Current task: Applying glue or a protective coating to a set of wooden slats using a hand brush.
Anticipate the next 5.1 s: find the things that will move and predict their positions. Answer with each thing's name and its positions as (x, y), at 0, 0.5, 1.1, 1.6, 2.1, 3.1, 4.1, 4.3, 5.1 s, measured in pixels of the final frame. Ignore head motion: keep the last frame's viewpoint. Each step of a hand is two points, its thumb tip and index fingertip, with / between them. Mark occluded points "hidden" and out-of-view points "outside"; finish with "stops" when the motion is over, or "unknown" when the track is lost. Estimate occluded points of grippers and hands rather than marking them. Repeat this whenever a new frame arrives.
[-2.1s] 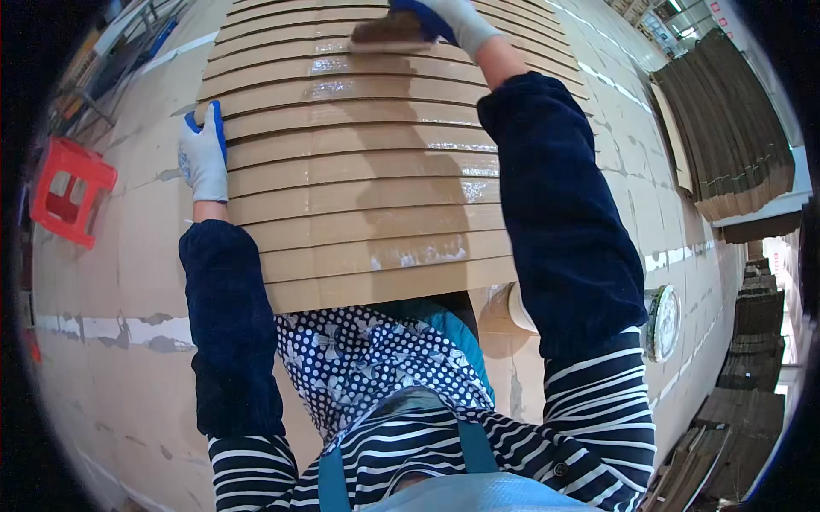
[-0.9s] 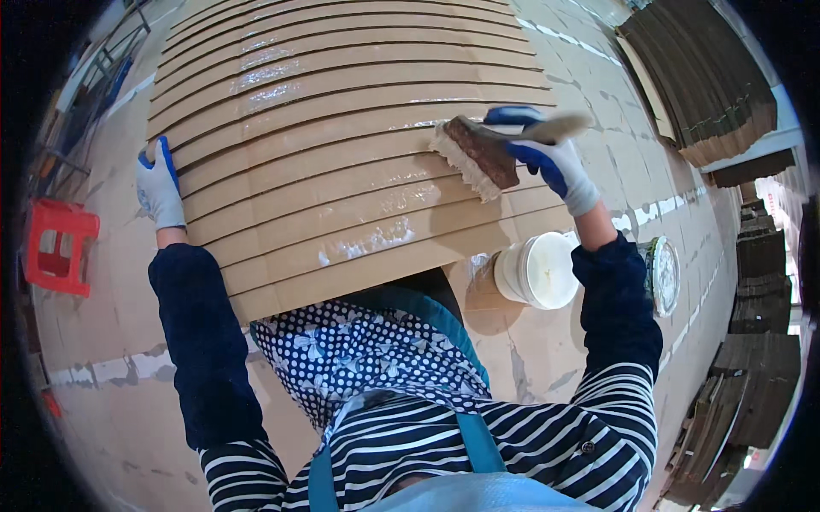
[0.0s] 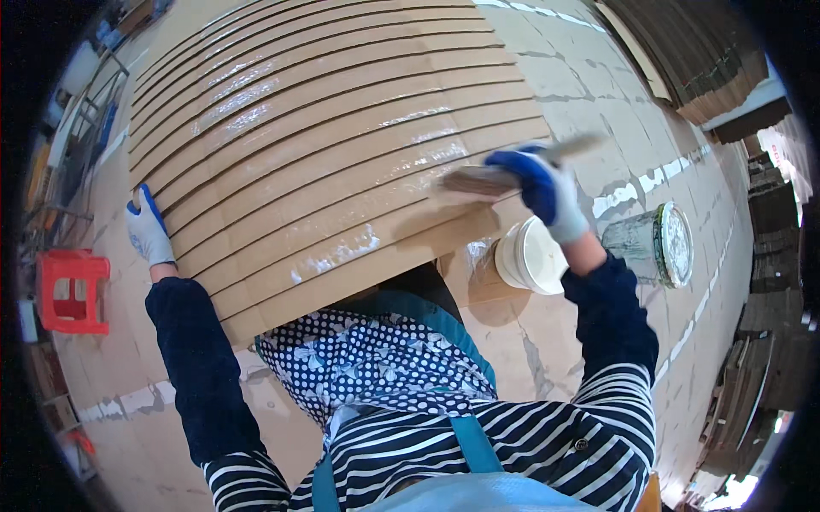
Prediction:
wide wooden-handled brush: (506, 172) (556, 244) (530, 249) (578, 258) (579, 273) (456, 210) (495, 225) (468, 106) (480, 143)
left hand: (144, 185)/(139, 200) (140, 175)/(133, 201) (138, 179)/(129, 204) (137, 178)/(130, 203) (154, 167)/(147, 185) (147, 175)/(137, 194) (146, 177)/(136, 193) unknown
right hand: (515, 168)/(502, 163) (561, 240)/(561, 237) (528, 241)/(532, 243) (593, 262)/(585, 258) (582, 275)/(583, 266) (442, 193)/(450, 192) (494, 205)/(486, 210) (480, 78)/(465, 89) (492, 123)/(473, 115)

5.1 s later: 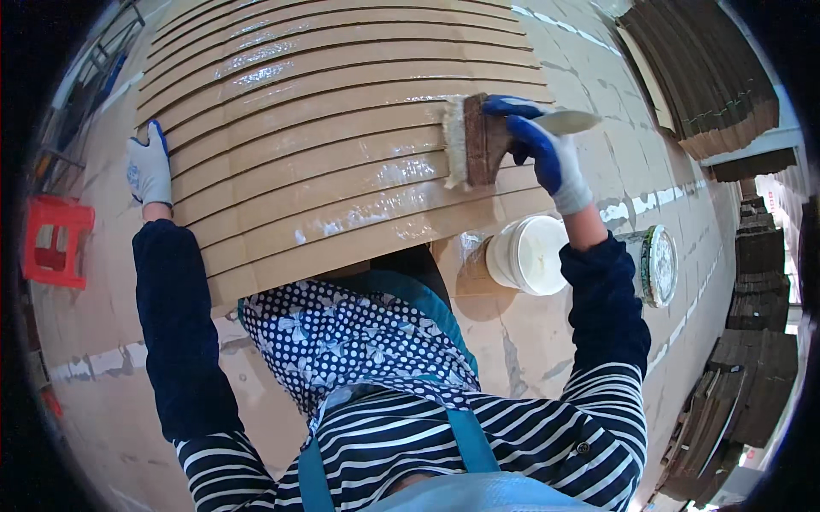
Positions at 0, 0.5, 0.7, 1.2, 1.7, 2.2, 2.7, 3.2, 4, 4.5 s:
wide wooden-handled brush: (502, 136) (480, 11) outside (468, 48) (419, 87) (439, 52) (533, 193) (483, 199) (316, 319) (329, 277)
right hand: (517, 119)/(499, 109) (494, 1)/(476, 1) outside (471, 36)/(465, 36) (404, 72)/(406, 60) (446, 5)/(448, 11) (527, 189)/(524, 182) (492, 200)/(490, 195) (312, 318)/(303, 308) (338, 284)/(322, 273)

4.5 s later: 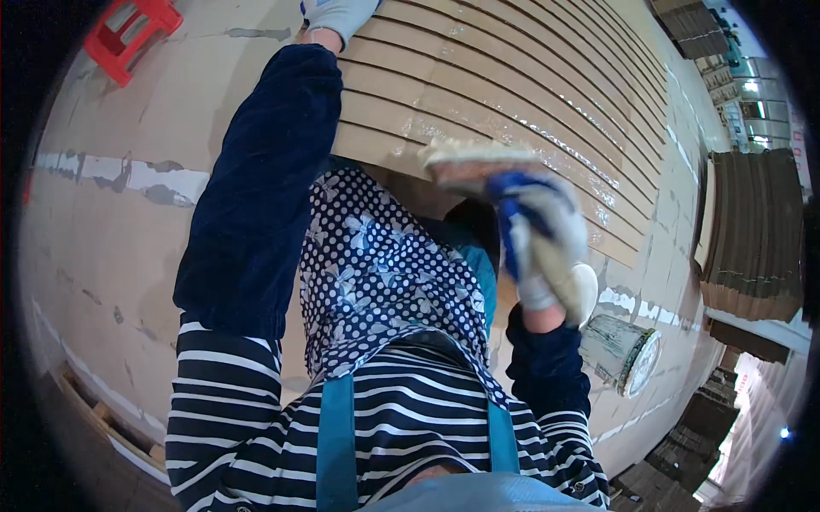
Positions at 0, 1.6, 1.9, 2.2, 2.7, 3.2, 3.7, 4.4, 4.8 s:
wide wooden-handled brush: (506, 198) (538, 41) (499, 50) (466, 175) (499, 220) (553, 271) (544, 238) (577, 73) (570, 109)
right hand: (505, 210)/(507, 192) (531, 20)/(536, 23) (494, 32)/(513, 30) (463, 151)/(469, 142) (502, 222)/(501, 205) (553, 277)/(561, 261) (550, 239)/(562, 228) (583, 81)/(589, 75) (580, 108)/(584, 106)

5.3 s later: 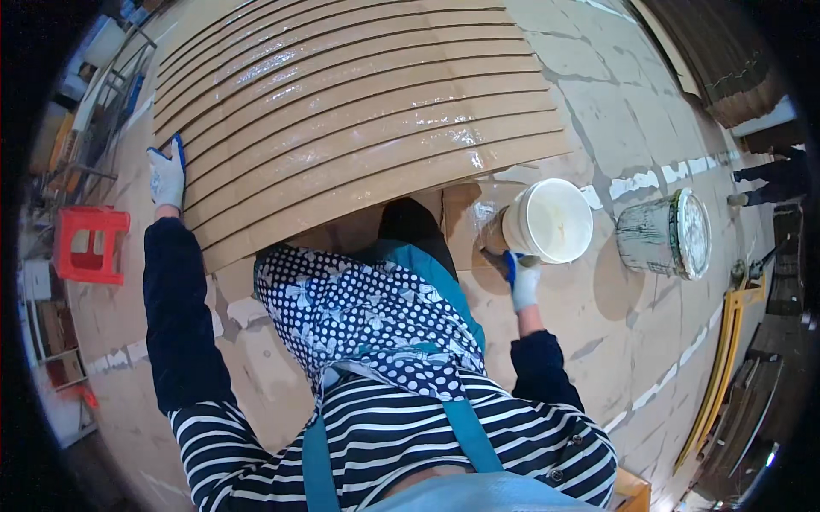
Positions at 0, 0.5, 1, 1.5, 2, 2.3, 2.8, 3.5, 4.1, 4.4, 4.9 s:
wide wooden-handled brush: (502, 264) (492, 247) stops
fanned stack of brown cardboard sheets: (340, 100) (340, 100) (339, 92) (347, 100) (355, 140) (358, 143) (354, 139) (351, 124) (365, 140) (364, 149) (358, 142)
left hand: (175, 140)/(151, 151) (180, 246)/(193, 261) (181, 237)/(183, 273) (141, 254)/(141, 238) (165, 238)/(164, 241) (162, 238)/(162, 238) (168, 234)/(171, 239) (183, 253)/(170, 256) (159, 274)/(156, 267) (166, 238)/(169, 249) (164, 252)/(167, 265)
right hand: (510, 253)/(513, 255) (502, 247)/(494, 246) (587, 131)/(596, 124) (600, 105)/(586, 108) (564, 109)/(565, 115) (567, 109)/(565, 114) (564, 102)/(568, 111) (576, 138)/(577, 149) (588, 133)/(575, 135) (569, 117)/(567, 126) (590, 111)/(577, 121)

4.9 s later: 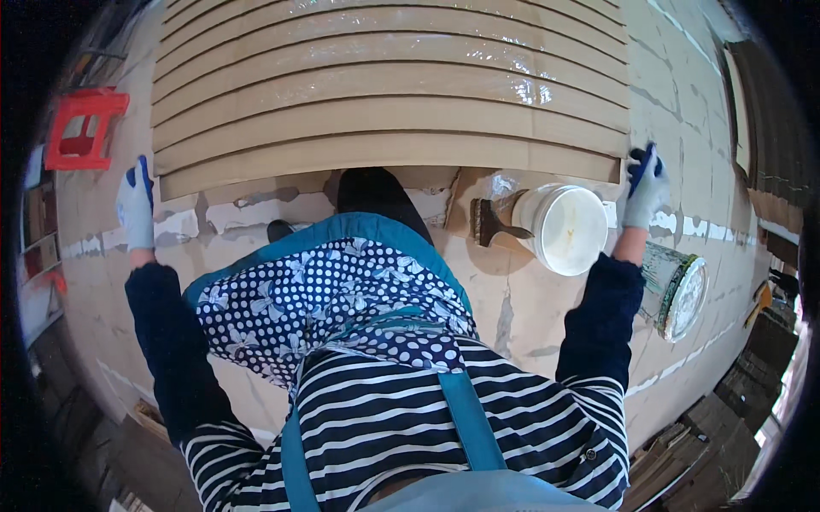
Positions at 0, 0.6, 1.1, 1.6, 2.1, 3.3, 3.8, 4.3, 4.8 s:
left hand: (142, 161)/(145, 173) (110, 183)/(115, 167) (142, 153)/(147, 161) (145, 150)/(151, 156) (151, 131)/(144, 140) (121, 173)/(138, 168) (132, 168)/(141, 157) (147, 141)/(153, 150) (163, 162)/(167, 162)
right hand: (658, 148)/(638, 147) (675, 167)/(656, 154) (630, 128)/(622, 144) (632, 125)/(627, 135) (644, 135)/(651, 137) (654, 161)/(643, 157) (630, 141)/(617, 147) (626, 123)/(618, 137) (612, 166)/(614, 164)

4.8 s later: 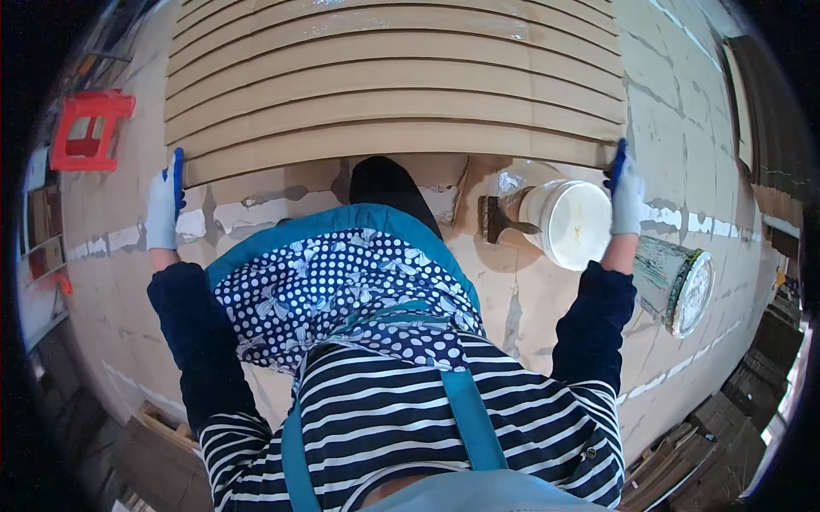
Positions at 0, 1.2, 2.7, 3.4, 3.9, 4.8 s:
fanned stack of brown cardboard sheets: (397, 64) (397, 69) (396, 39) (394, 43) (386, 55) (384, 52)
left hand: (172, 160)/(176, 161) (161, 132)/(163, 147) (171, 101)/(175, 107) (174, 82)/(179, 91) (188, 94)/(195, 96) (166, 108)/(177, 109)
right hand: (612, 158)/(614, 156) (624, 114)/(615, 123) (611, 70)/(608, 78) (611, 45)/(613, 60) (628, 60)/(623, 73) (615, 94)/(614, 103)

